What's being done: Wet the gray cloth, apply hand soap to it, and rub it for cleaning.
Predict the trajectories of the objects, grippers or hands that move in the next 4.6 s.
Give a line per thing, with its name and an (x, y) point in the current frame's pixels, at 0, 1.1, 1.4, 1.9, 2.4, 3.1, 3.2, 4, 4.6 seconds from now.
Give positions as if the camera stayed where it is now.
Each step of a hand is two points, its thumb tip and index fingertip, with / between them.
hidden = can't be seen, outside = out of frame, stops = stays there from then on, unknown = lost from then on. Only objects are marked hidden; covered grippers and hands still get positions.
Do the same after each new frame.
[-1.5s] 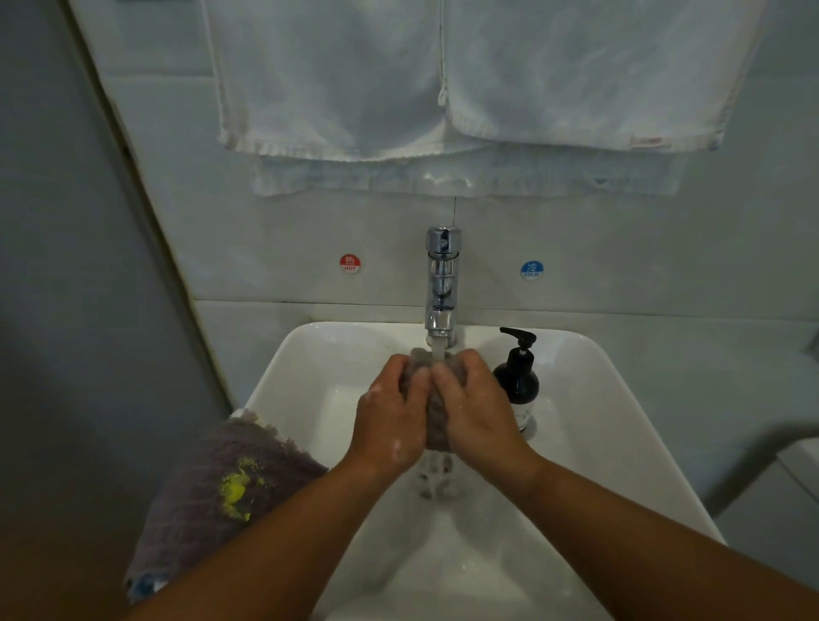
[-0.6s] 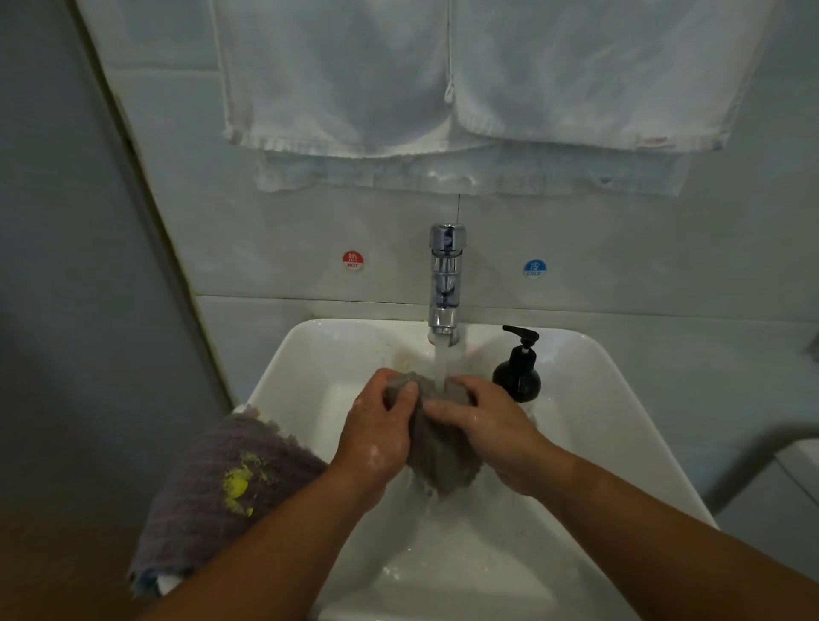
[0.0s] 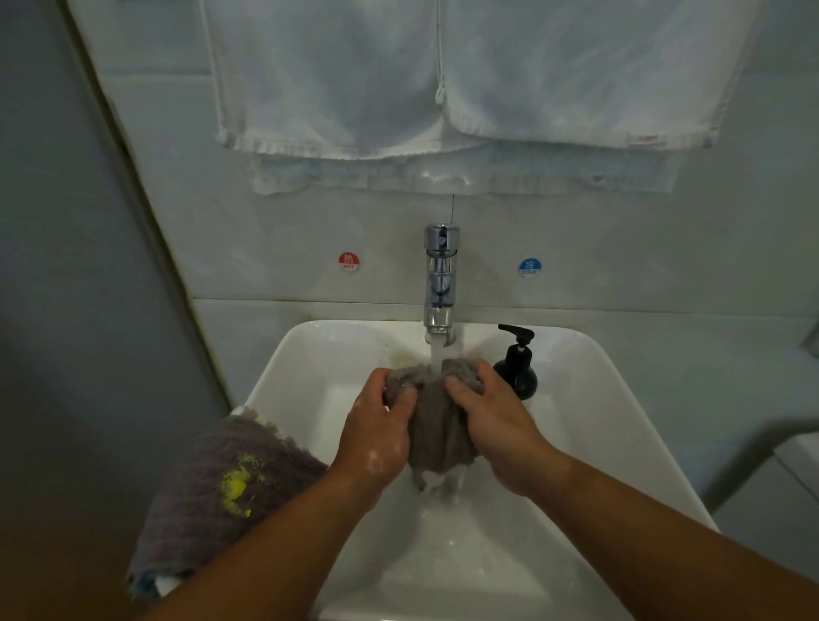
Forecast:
left hand: (406, 380)/(413, 377) (413, 386)/(430, 387) (411, 411)/(425, 382) (420, 374)/(431, 388) (425, 399)/(416, 372) (397, 384)/(414, 383) (401, 395)/(416, 387) (424, 379)/(439, 401) (404, 385)/(417, 395)
right hand: (447, 367)/(443, 364) (454, 375)/(448, 350) (443, 378)/(434, 382) (432, 371)/(418, 392) (450, 377)/(446, 362) (427, 398)/(424, 388) (434, 397)/(430, 383) (441, 377)/(428, 391) (420, 422)/(414, 396)

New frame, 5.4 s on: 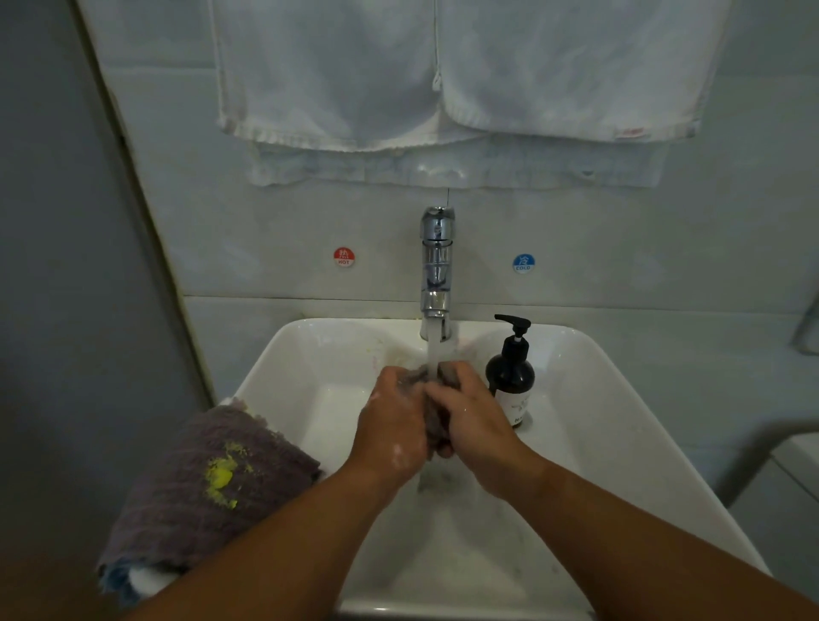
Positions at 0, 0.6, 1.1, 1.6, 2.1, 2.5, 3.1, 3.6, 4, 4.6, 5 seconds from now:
gray cloth: (433, 407) (430, 411) (433, 421) (437, 401) (439, 393) (444, 383) (431, 415) (429, 404) (429, 397) (434, 419) (442, 401)
left hand: (422, 372)/(424, 374) (414, 368)/(425, 378) (413, 365)/(428, 395) (431, 389)/(425, 363) (417, 349)/(423, 349) (428, 359)/(438, 344) (418, 378)/(423, 388) (414, 355)/(422, 368) (403, 362)/(411, 362) (417, 355)/(432, 382) (432, 371)/(438, 364)
right hand: (427, 374)/(422, 373) (433, 367)/(426, 376) (433, 370)/(417, 397) (438, 371)/(436, 368) (437, 350)/(430, 357) (459, 333)/(443, 352) (429, 359)/(419, 375) (435, 349)/(422, 368) (426, 372)/(418, 363) (436, 349)/(413, 382) (437, 378)/(432, 368)

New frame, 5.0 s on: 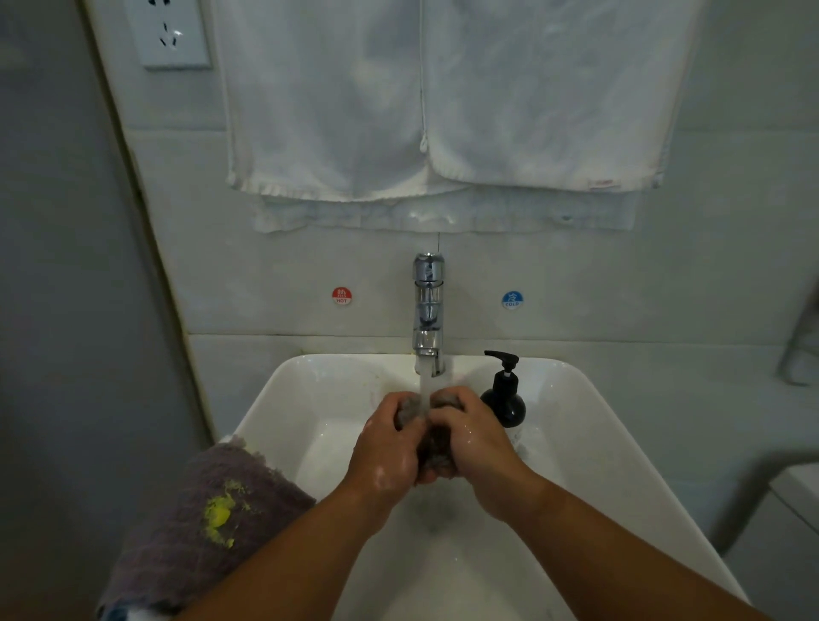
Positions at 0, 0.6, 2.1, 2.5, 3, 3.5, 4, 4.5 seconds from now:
gray cloth: (435, 435) (426, 293) hidden (427, 421) (429, 430) (430, 439) (431, 448) (427, 406)
left hand: (424, 405)/(431, 398) (417, 275)/(417, 257) (425, 410)/(421, 400) (403, 387)/(408, 373) (428, 407)/(421, 394) (423, 416)/(419, 407) (423, 397)/(429, 412) (411, 375)/(413, 376)
right hand: (430, 412)/(425, 402) (430, 267)/(434, 220) (429, 391)/(413, 426) (439, 384)/(429, 375) (426, 393)/(417, 430) (422, 409)/(420, 417) (433, 394)/(416, 425) (424, 382)/(425, 388)

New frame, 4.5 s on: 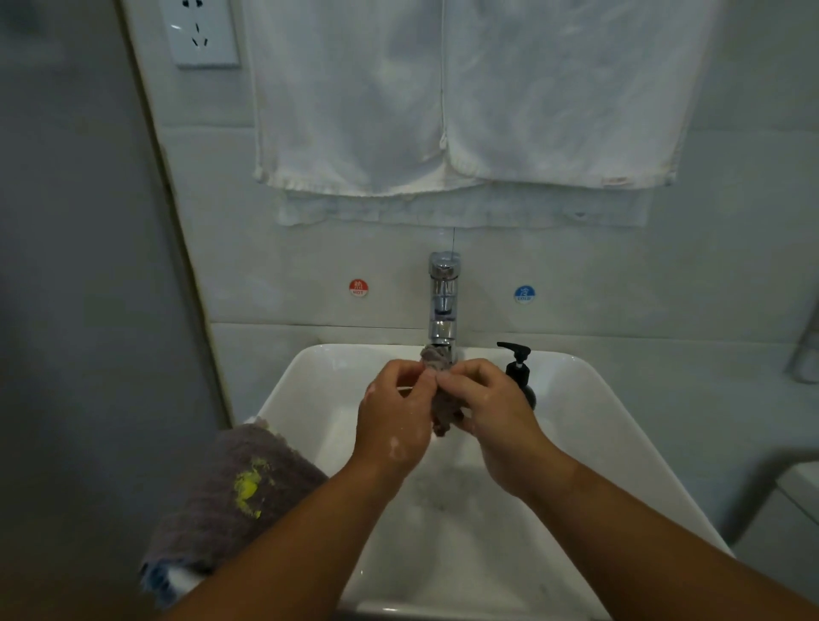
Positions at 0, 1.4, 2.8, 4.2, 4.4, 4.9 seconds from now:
gray cloth: (442, 394) (446, 407) (449, 414) (450, 427) (455, 425) (446, 411)
left hand: (427, 365)/(429, 366) (381, 371)/(382, 380) (376, 397)/(361, 408) (371, 433)/(372, 413) (370, 402)/(379, 405) (334, 353)/(341, 365)
right hand: (439, 371)/(440, 377) (532, 358)/(519, 359) (526, 357)/(533, 381) (534, 407)/(524, 390) (532, 379)/(525, 377) (522, 358)/(523, 366)

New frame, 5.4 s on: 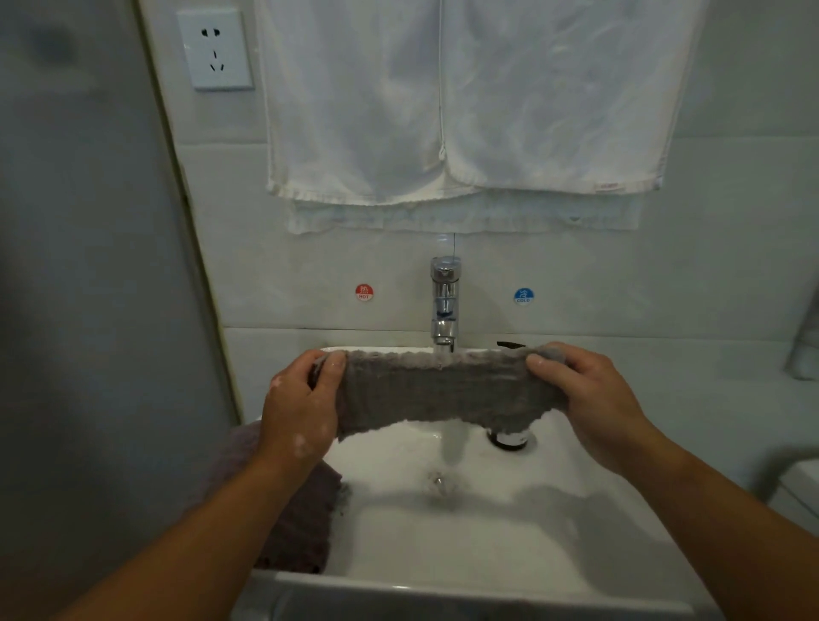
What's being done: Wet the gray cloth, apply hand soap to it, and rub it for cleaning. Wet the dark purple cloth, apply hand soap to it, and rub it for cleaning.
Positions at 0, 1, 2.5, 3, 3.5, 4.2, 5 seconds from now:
gray cloth: (444, 388) (449, 426) (637, 438) (598, 397) (602, 387) (577, 394) (577, 394)
left hand: (332, 351)/(343, 361) (435, 397)/(445, 380) (575, 382)/(573, 402) (560, 371)/(551, 381) (586, 373)/(560, 395) (236, 440)/(247, 428) (212, 447)/(217, 439)
right hand: (528, 357)/(517, 370) (446, 391)/(442, 382) (655, 398)/(648, 420) (608, 372)/(603, 395) (621, 361)/(634, 355) (323, 489)/(328, 451) (290, 469)/(298, 455)

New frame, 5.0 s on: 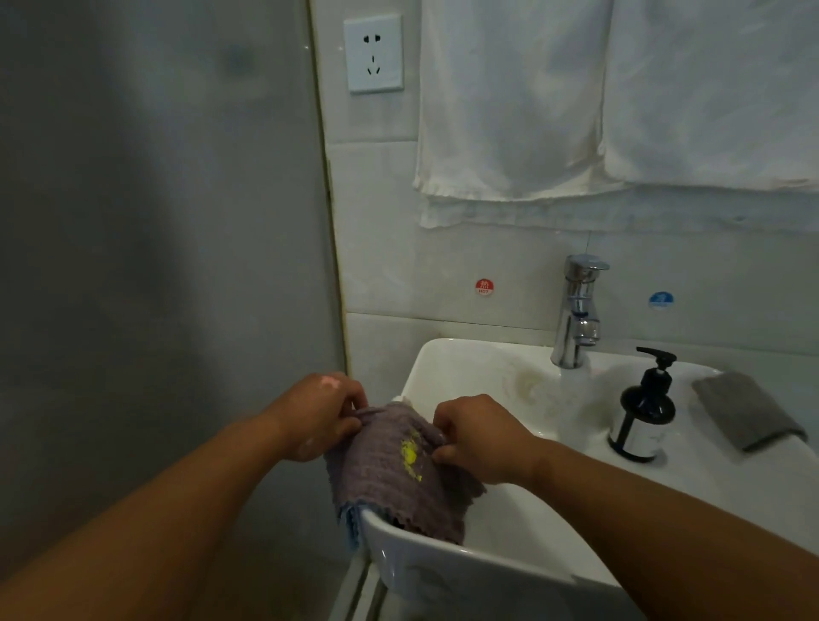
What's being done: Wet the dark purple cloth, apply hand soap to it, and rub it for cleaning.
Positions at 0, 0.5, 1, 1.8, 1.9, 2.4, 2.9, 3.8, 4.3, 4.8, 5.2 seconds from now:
dark purple cloth with yellow stain: (403, 471) (436, 436) (564, 526) (567, 540) (566, 540) (565, 536) (568, 538) (574, 536) (574, 533) stops
left hand: (360, 420)/(363, 413) (396, 386)/(400, 377) (517, 472)/(524, 459) (531, 515)/(525, 470) (531, 516)/(526, 470) (527, 511)/(524, 465) (531, 516)/(526, 468) (535, 510)/(532, 469) (535, 505)/(534, 464) stops
right hand: (429, 449)/(433, 437) (497, 417)/(490, 410) (660, 495)/(633, 482) (586, 284)/(596, 239) (575, 278)/(579, 250) (582, 247)/(577, 244) stops

